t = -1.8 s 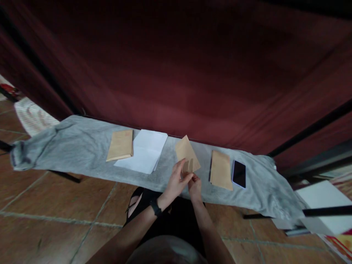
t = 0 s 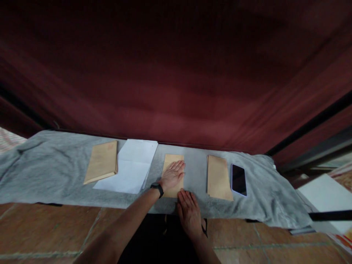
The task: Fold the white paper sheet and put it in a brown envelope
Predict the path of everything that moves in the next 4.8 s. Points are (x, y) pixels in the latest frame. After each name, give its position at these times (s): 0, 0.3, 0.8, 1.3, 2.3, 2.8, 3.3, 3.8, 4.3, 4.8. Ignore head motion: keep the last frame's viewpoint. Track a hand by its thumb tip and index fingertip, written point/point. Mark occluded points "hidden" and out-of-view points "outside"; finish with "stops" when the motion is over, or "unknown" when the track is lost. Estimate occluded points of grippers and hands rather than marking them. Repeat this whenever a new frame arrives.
left hand: (183, 174)/(185, 166) (182, 182)/(186, 173) (180, 201)/(185, 189) (178, 218)/(181, 199) (171, 222)/(169, 199) (168, 220)/(168, 198) (168, 220)/(168, 200) (173, 216)/(172, 198) (182, 190)/(183, 178) (186, 171)/(185, 161)
right hand: (180, 205)/(177, 193) (181, 206)/(178, 194) (183, 206)/(179, 197) (178, 206)/(176, 193) (181, 212)/(180, 198) (173, 212)/(173, 197) (178, 212)/(177, 198) (181, 212)/(180, 198) stops

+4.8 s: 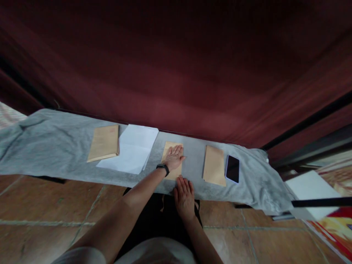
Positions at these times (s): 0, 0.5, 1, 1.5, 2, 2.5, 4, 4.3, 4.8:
brown envelope: (172, 160) (172, 157) (172, 159) (172, 161) (172, 161) (172, 160) (174, 163) (175, 163) (182, 162)
left hand: (184, 158)/(184, 149) (179, 173)/(182, 165) (172, 193)/(177, 181) (172, 196)/(176, 181) (169, 196)/(170, 181) (159, 182)/(167, 176) (171, 180)/(168, 175) (171, 180)/(168, 175) (179, 181)/(175, 174)
right hand: (177, 190)/(176, 180) (178, 190)/(177, 179) (178, 191)/(177, 180) (177, 190)/(177, 180) (180, 191)/(179, 180) (181, 187)/(179, 179) (178, 177)/(177, 183) (184, 177)/(183, 184) unknown

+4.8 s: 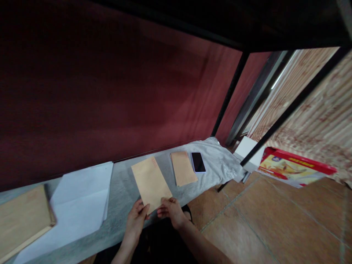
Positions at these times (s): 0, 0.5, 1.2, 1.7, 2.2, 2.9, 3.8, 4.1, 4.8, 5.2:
brown envelope: (151, 183) (160, 175) (185, 167) stops
white paper sheet: (77, 205) (77, 205) (77, 205) (77, 205) (77, 205) (75, 206) (131, 195) (137, 189) (140, 189) (140, 186)
left hand: (152, 204)/(147, 200) (152, 202)/(147, 197) (150, 206)/(148, 202) (148, 208)/(148, 205) (131, 216)/(135, 212) (89, 236)/(96, 226) (157, 215)/(161, 207) (149, 217)/(154, 206) (148, 210)/(149, 201) (145, 198)/(146, 186)

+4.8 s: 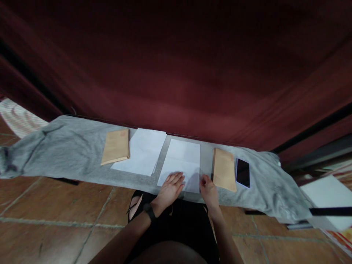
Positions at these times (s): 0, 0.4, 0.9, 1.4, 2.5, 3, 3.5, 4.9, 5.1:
left hand: (183, 185)/(185, 178) (181, 173)/(185, 164) (177, 172)/(175, 160) (173, 171)/(169, 161) (180, 179)/(183, 168) (183, 180)/(182, 168) (172, 172)/(167, 162) (178, 149)/(172, 142) (176, 148)/(170, 141)
right hand: (201, 180)/(200, 176) (183, 171)/(182, 163) (186, 174)/(189, 165) (193, 176)/(197, 167) (183, 179)/(184, 170) (188, 180)/(191, 170) (193, 180)/(198, 170) (191, 155)/(197, 149) (192, 155)/(198, 149)

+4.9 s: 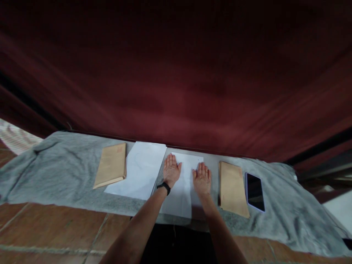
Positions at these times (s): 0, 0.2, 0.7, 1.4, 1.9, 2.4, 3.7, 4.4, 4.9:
left hand: (179, 164)/(173, 156) (177, 163)/(171, 155) (187, 166)/(186, 157) (185, 166)/(185, 157) (183, 163)/(181, 156) (178, 164)/(175, 156) (177, 195)/(182, 182) (176, 197)/(176, 183) (180, 204)/(179, 187)
right hand: (195, 171)/(201, 164) (196, 171)/(202, 164) (196, 171)/(202, 164) (191, 167)/(193, 160) (189, 165)/(191, 158) (189, 165)/(192, 158) (181, 196)/(182, 185) (192, 201)/(197, 188) (195, 202)/(199, 188)

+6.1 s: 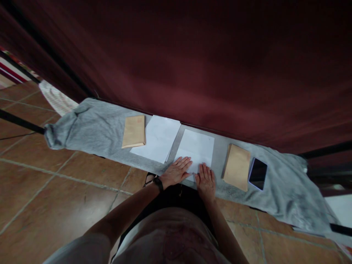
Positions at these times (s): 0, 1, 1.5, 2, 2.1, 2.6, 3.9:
left hand: (189, 175)/(192, 164) (191, 165)/(195, 156) (186, 161)/(185, 150) (191, 158)/(191, 147) (194, 157)/(196, 147) (193, 151)/(193, 143) (194, 139)/(194, 133)
right hand: (197, 176)/(200, 166) (195, 166)/(196, 157) (201, 165)/(206, 157) (202, 162)/(207, 154) (200, 158)/(202, 150) (200, 154)/(203, 147) (204, 140)/(206, 136)

